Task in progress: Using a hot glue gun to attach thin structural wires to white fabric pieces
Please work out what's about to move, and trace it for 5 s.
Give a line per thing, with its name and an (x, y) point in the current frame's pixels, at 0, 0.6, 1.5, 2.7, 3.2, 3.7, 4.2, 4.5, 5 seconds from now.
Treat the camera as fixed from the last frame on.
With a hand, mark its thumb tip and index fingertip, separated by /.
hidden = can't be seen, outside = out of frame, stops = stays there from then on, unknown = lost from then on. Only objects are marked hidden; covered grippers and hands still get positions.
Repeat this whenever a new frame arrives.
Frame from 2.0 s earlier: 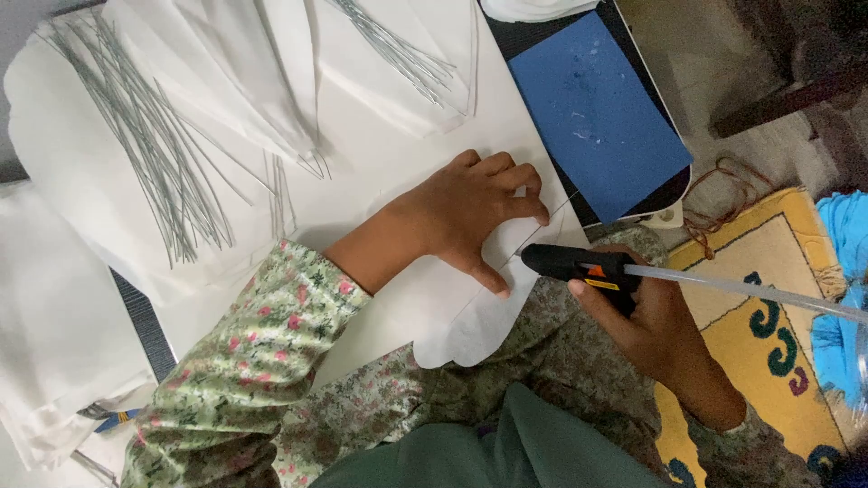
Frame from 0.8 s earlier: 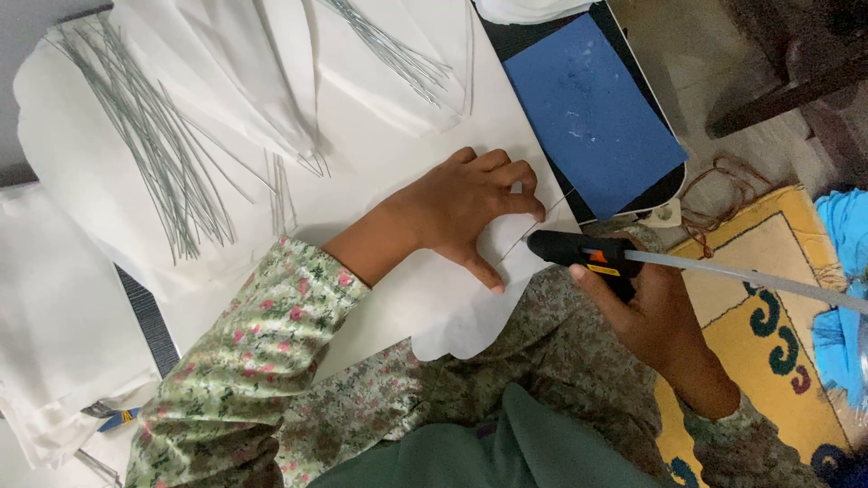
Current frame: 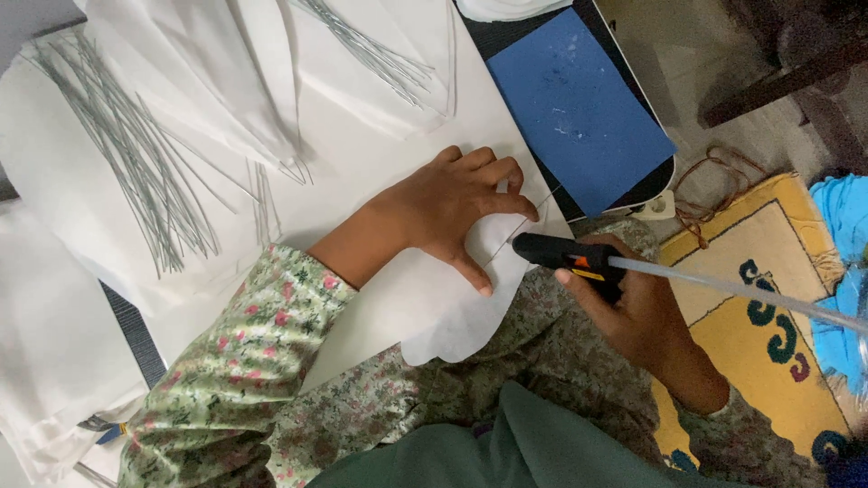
black hot glue gun: (576, 260) (576, 264) (576, 261) (584, 242) (585, 243) (573, 258) (563, 273) (587, 241) (584, 246)
right hand: (564, 279)/(573, 261) (564, 283)/(571, 263) (564, 282)/(573, 259) (574, 265)/(584, 251) (573, 267)/(583, 254) (561, 281)/(572, 263) (553, 295)/(560, 275) (573, 263)/(584, 250) (571, 269)/(583, 251)

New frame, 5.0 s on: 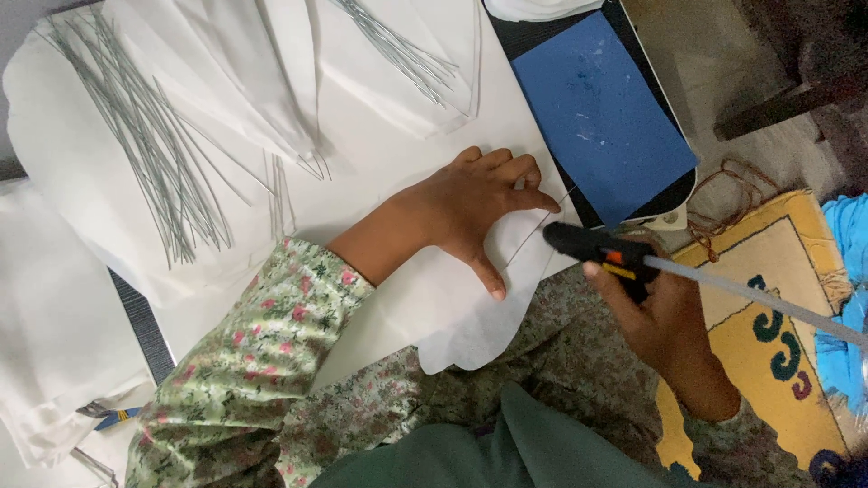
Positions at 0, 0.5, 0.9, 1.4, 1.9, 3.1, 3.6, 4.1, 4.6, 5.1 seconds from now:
black hot glue gun: (608, 252) (611, 249) (583, 280) (591, 271) (604, 263) (616, 257) (613, 254) (612, 248) (583, 274) (600, 264)
right hand: (593, 275)/(605, 257) (595, 272)/(607, 261) (573, 304)/(583, 279) (580, 293)/(589, 273) (590, 287)/(601, 261) (602, 280)/(614, 268) (596, 278)/(609, 263) (597, 269)/(609, 256) (573, 295)/(583, 274) (589, 287)/(602, 262)

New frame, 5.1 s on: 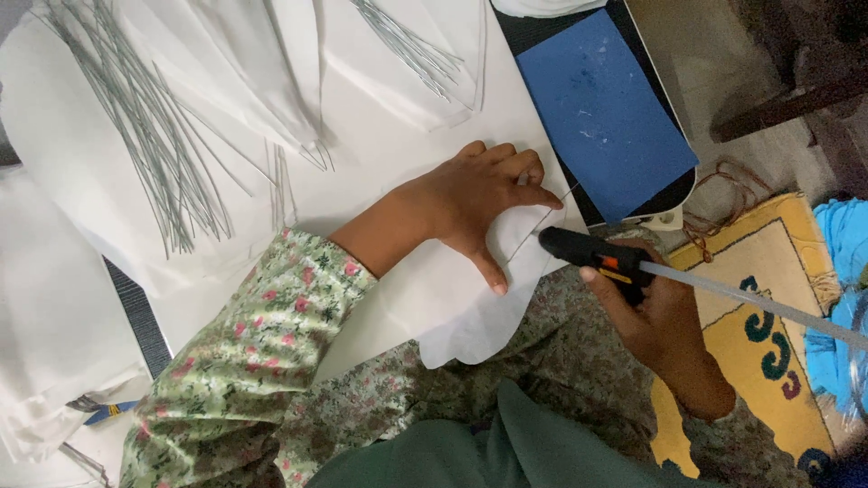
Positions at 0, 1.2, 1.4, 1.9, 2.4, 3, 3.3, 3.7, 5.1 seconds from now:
black hot glue gun: (602, 258) (610, 245) (610, 243) (643, 242) (703, 155) (689, 122) (658, 128) (616, 144) (628, 146)
white fabric petal: (469, 293) (469, 293) (469, 293) (469, 293) (481, 286) (470, 271) (470, 271) (470, 271) (453, 260)
left hand: (492, 304)/(557, 207) (488, 302)/(556, 205) (490, 303)/(558, 203) (489, 306)/(560, 203) (538, 300)/(574, 188) (564, 426)/(572, 385) (566, 417)/(572, 398) (548, 401)/(560, 374) (479, 277)/(490, 236)
right hand: (592, 280)/(604, 256) (598, 267)/(609, 253) (599, 264)/(609, 250) (650, 251)/(635, 238) (689, 188)/(691, 182) (681, 152)/(688, 156) (652, 154)/(680, 144) (611, 165)/(645, 179) (562, 240)/(550, 219)

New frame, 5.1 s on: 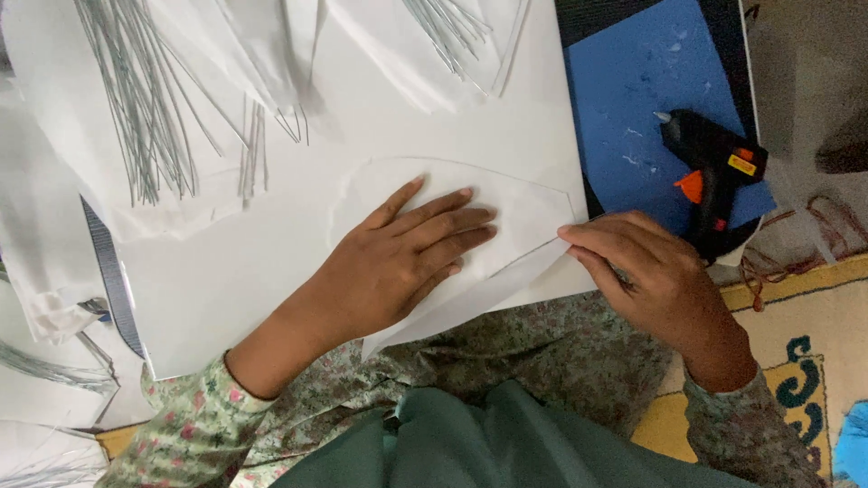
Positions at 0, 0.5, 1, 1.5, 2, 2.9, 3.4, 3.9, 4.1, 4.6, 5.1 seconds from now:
white fabric petal: (448, 247) (449, 248) (464, 260) (470, 257) (470, 252) (461, 251) (460, 257) (464, 259) stops
left hand: (462, 273)/(489, 232) (444, 259)/(475, 218) (531, 351)/(537, 310) (543, 341)/(528, 286) (546, 343)/(527, 282) (544, 341)/(526, 285) (542, 338)/(525, 284) (535, 338)/(522, 289) (541, 341)/(523, 284) (537, 344)/(538, 287) (550, 354)/(537, 287)
right hand: (584, 257)/(573, 230) (591, 264)/(568, 232) (609, 261)/(572, 228) (615, 264)/(576, 230) (629, 235)/(603, 220) (544, 307)/(546, 280) (559, 318)/(558, 272) (534, 346)/(531, 295) (570, 327)/(564, 279) (550, 332)/(547, 296) (573, 320)/(556, 296)

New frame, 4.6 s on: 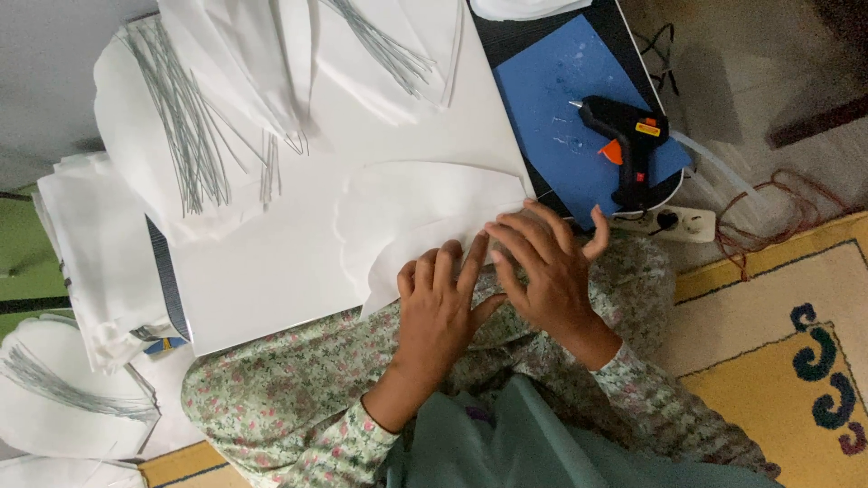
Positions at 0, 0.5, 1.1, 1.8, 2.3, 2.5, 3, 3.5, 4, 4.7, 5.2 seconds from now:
left hand: (502, 294)/(484, 233) (512, 298)/(483, 232) (505, 300)/(484, 234) (474, 311)/(462, 247) (486, 343)/(454, 256) (487, 336)/(474, 244) (468, 337)/(443, 247) (496, 338)/(482, 226) (502, 339)/(487, 229) (451, 340)/(426, 245) (488, 335)/(464, 237)
right hand: (490, 254)/(481, 225) (502, 239)/(487, 222) (543, 241)/(518, 223) (543, 251)/(515, 219) (527, 262)/(515, 234) (490, 280)/(475, 250) (514, 259)/(500, 224) (505, 255)/(498, 219) (489, 264)/(488, 232) (500, 263)/(502, 229) (482, 268)/(480, 231)

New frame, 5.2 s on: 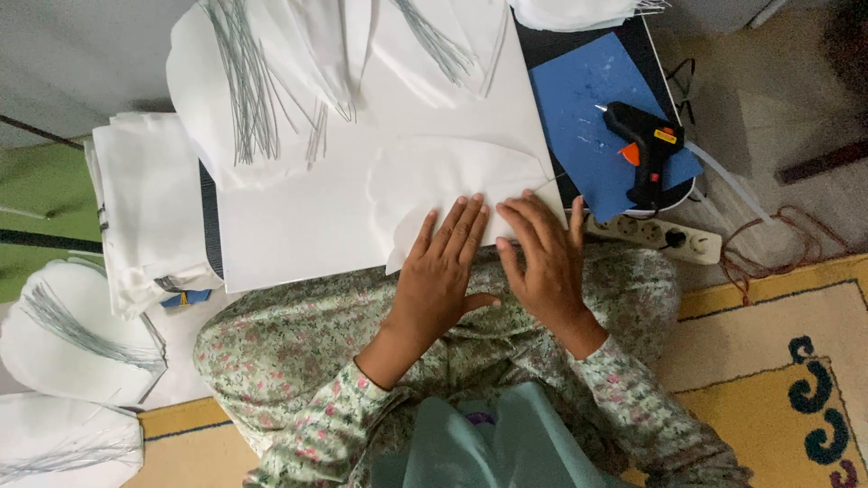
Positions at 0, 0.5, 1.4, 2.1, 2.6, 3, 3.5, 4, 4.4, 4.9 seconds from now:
left hand: (496, 306)/(485, 206) (457, 299)/(448, 214) (482, 309)/(473, 212) (487, 283)/(467, 207) (488, 286)/(455, 211) (507, 284)/(494, 193) (513, 279)/(499, 196) (516, 280)/(502, 196) (513, 281)/(499, 196) (511, 282)/(497, 202)
right hand: (498, 237)/(499, 204) (514, 224)/(513, 191) (510, 230)/(517, 195) (471, 250)/(473, 216) (510, 227)/(516, 191) (510, 225)/(517, 189) (515, 227)/(544, 184) (514, 230)/(551, 187) (606, 215)/(606, 196) (506, 233)/(507, 203)

